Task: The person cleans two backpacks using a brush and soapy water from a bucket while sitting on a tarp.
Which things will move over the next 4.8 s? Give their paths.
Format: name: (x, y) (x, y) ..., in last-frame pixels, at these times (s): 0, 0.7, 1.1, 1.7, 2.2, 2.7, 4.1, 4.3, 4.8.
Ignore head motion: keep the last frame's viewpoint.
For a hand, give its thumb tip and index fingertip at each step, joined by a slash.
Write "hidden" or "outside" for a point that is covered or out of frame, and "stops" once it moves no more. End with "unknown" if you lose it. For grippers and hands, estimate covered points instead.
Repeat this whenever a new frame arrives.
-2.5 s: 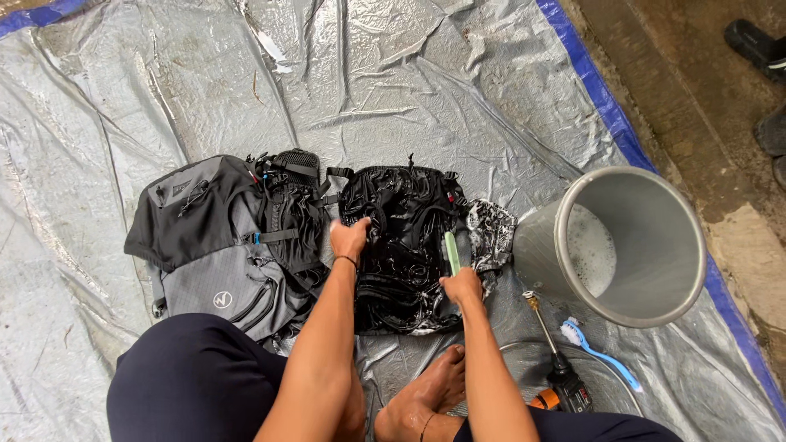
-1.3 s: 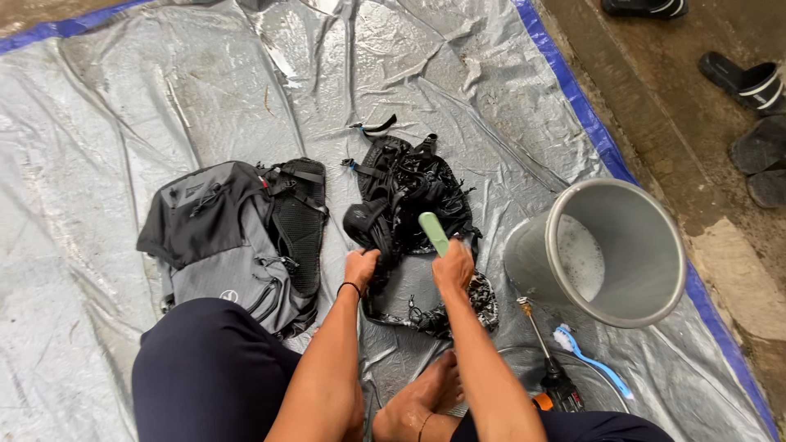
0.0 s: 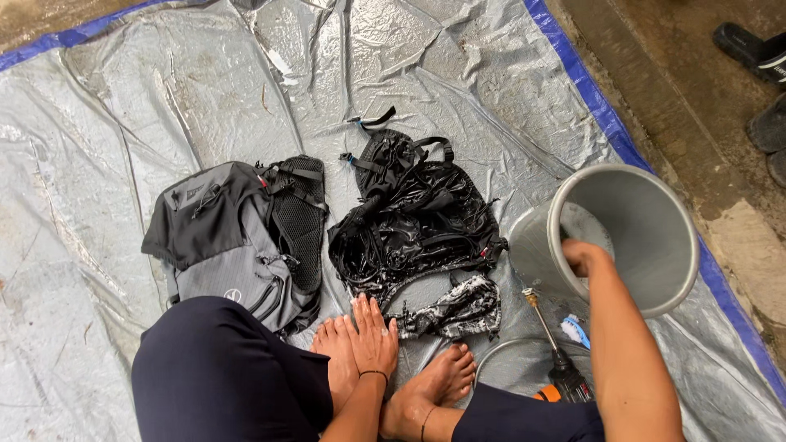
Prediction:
green scrub brush: hidden (425, 264) (411, 266) (421, 254) (398, 279) (467, 253) (463, 222) (415, 271) (444, 242)
left hand: (395, 317)/(372, 294) (427, 324)/(389, 295) (426, 334)/(393, 299) (431, 355)/(402, 312) (424, 349)/(404, 315) (428, 336)/(397, 289) (391, 347)/(385, 295) stops
right hand: (550, 260)/(547, 264) (429, 261)/(439, 284) (418, 288)/(438, 287) (419, 275)/(428, 285) (402, 291)/(420, 296) (453, 273)/(465, 284) (449, 227)/(471, 245) (420, 279)/(442, 280) (437, 264)/(462, 270)

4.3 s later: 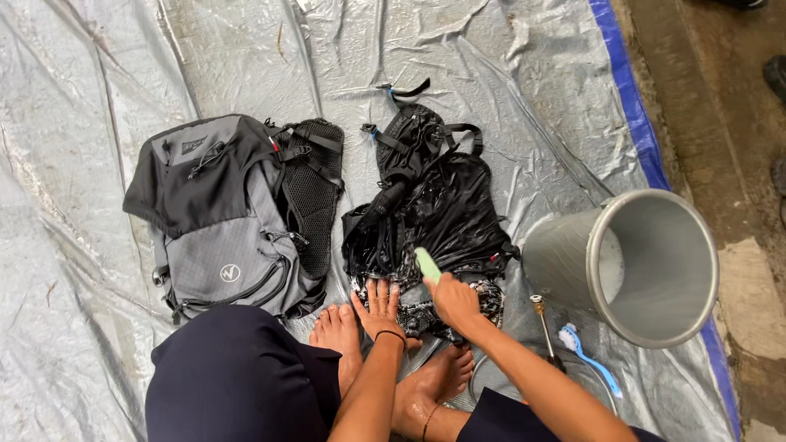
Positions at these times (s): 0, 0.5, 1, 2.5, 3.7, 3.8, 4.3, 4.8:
green scrub brush: (429, 266) (463, 240) (662, 231) (408, 236) (503, 231) (506, 239) (455, 271) (451, 262)
left hand: (397, 344)/(399, 290) (395, 341)/(400, 290) (421, 350)/(398, 290) (415, 296)/(385, 261) (417, 297)/(387, 257) stops
right hand: (433, 275)/(454, 278) (454, 262)/(477, 271) (655, 234)/(643, 262) (419, 249)/(430, 236) (488, 244)/(508, 249) (493, 243)/(504, 257) (458, 276)/(479, 283) (452, 284)/(470, 286)

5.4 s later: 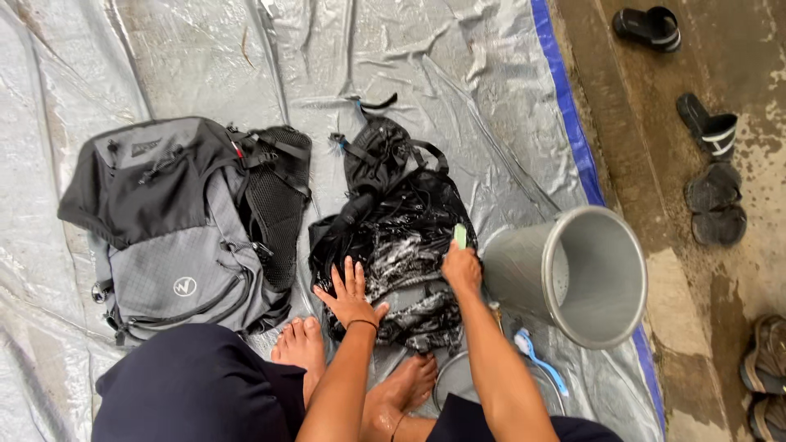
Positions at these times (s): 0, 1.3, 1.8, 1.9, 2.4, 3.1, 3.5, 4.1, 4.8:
black soapy backpack: (395, 239) (405, 241) (418, 248) (415, 248) (404, 261) (390, 255) (391, 254) (392, 248) (400, 243)
green scrub brush: (461, 239) (613, 254) hidden hidden hidden (361, 246) (333, 257) (361, 240) (424, 185)
left hand: (386, 305)/(358, 267) (396, 312)/(363, 267) (371, 235)/(338, 218) (348, 221)/(329, 217) (367, 248)/(347, 228) (385, 304)/(345, 275) (385, 312)/(355, 276) (388, 310)/(361, 273) (389, 309)/(365, 270)
right hand: (442, 249)/(459, 260) (606, 265)/(597, 286) (526, 295)/(523, 290) (540, 299)/(533, 288) (535, 296)/(530, 291) (373, 258)/(377, 269) (341, 256)/(361, 243) (376, 247)/(393, 246) (419, 209)/(434, 217)

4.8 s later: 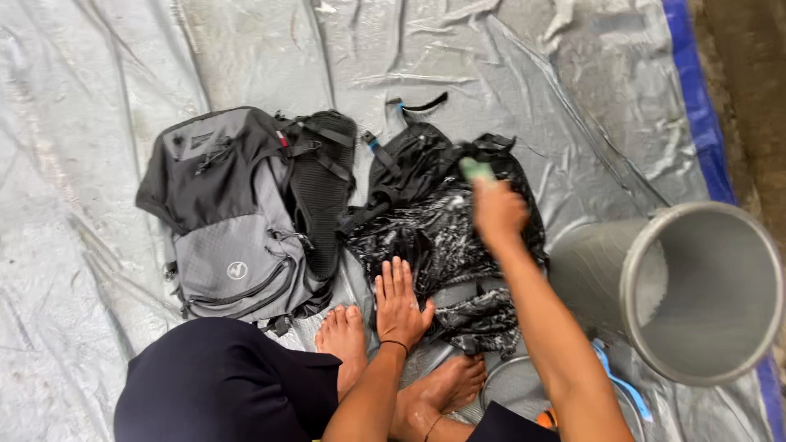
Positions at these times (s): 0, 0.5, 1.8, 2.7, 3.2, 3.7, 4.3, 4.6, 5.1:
black soapy backpack: (447, 239) (446, 245) (450, 249) (442, 258) (447, 245) (449, 242) (441, 254) (449, 261) (450, 253)
green scrub brush: (479, 174) (413, 238) (684, 214) (680, 320) (382, 304) (390, 225) (454, 262) (447, 274) (654, 201)
left hand: (433, 310)/(407, 268) (432, 308)/(406, 267) (437, 316)/(406, 273) (436, 355)/(398, 327) (448, 362)/(409, 326) (452, 361)/(411, 324) (453, 360)/(410, 322) (455, 365)/(412, 326) (456, 366)/(413, 323)
right hand: (471, 202)/(490, 211) (423, 243)/(447, 232) (676, 250)/(680, 269) (681, 350)/(656, 329) (389, 299)/(405, 280) (392, 238)/(415, 251) (461, 274)/(488, 278) (453, 281)/(479, 281) (642, 230)/(665, 244)

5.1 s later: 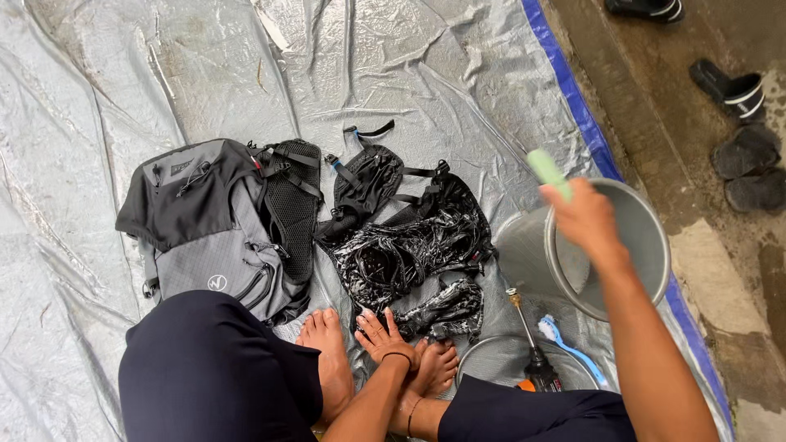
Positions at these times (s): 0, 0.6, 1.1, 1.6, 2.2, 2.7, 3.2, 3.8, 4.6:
black soapy backpack: (409, 248) (430, 250) (425, 249) (419, 246) (417, 245) (416, 241) (409, 243) stops
green scrub brush: (550, 176) (566, 262) (550, 258) (555, 251) (552, 258) (532, 245) (504, 227) (417, 221) (379, 248)
left hand: (427, 347)/(384, 315) (437, 226)/(420, 217) (428, 200)/(421, 202) (423, 277)/(419, 263) (390, 287)/(379, 265) (387, 287)/(377, 255) (387, 284)/(377, 253) (383, 285)/(373, 253) (370, 292)/(360, 271)
right hand: (545, 197)/(566, 208) (558, 278)/(564, 291) (552, 282)/(555, 283) (548, 276)/(553, 280) (532, 292)/(531, 292) (530, 278)/(525, 279) (503, 231)/(492, 239) (422, 232)/(436, 232) (391, 242)/(406, 230)

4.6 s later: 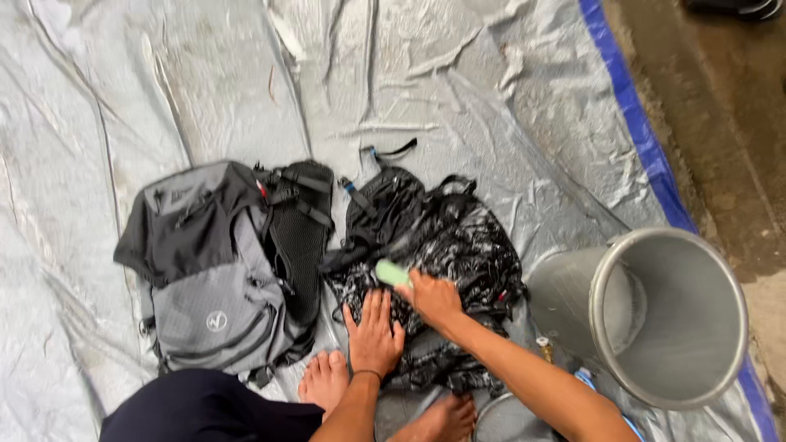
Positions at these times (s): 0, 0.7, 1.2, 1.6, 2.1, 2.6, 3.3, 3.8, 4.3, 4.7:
green scrub brush: (395, 275) (467, 272) (413, 298) (426, 265) (464, 227) (380, 257) (484, 256) (445, 294) (412, 270) (405, 287)
left hand: (383, 327)/(373, 303) (397, 319)/(386, 284) (340, 342)/(330, 339) (391, 317)/(384, 282) (393, 311)/(393, 279) (396, 311)/(394, 283) (400, 315)/(387, 286) (389, 306)/(374, 281) stops
right hand: (409, 270)/(428, 255) (464, 292)/(491, 297) (430, 312)/(448, 307) (424, 280)/(447, 278) (447, 236)/(465, 242) (387, 271)/(403, 273) (473, 274)/(495, 279) (451, 321)/(474, 314) (421, 294)/(441, 281) (412, 302)/(427, 278)

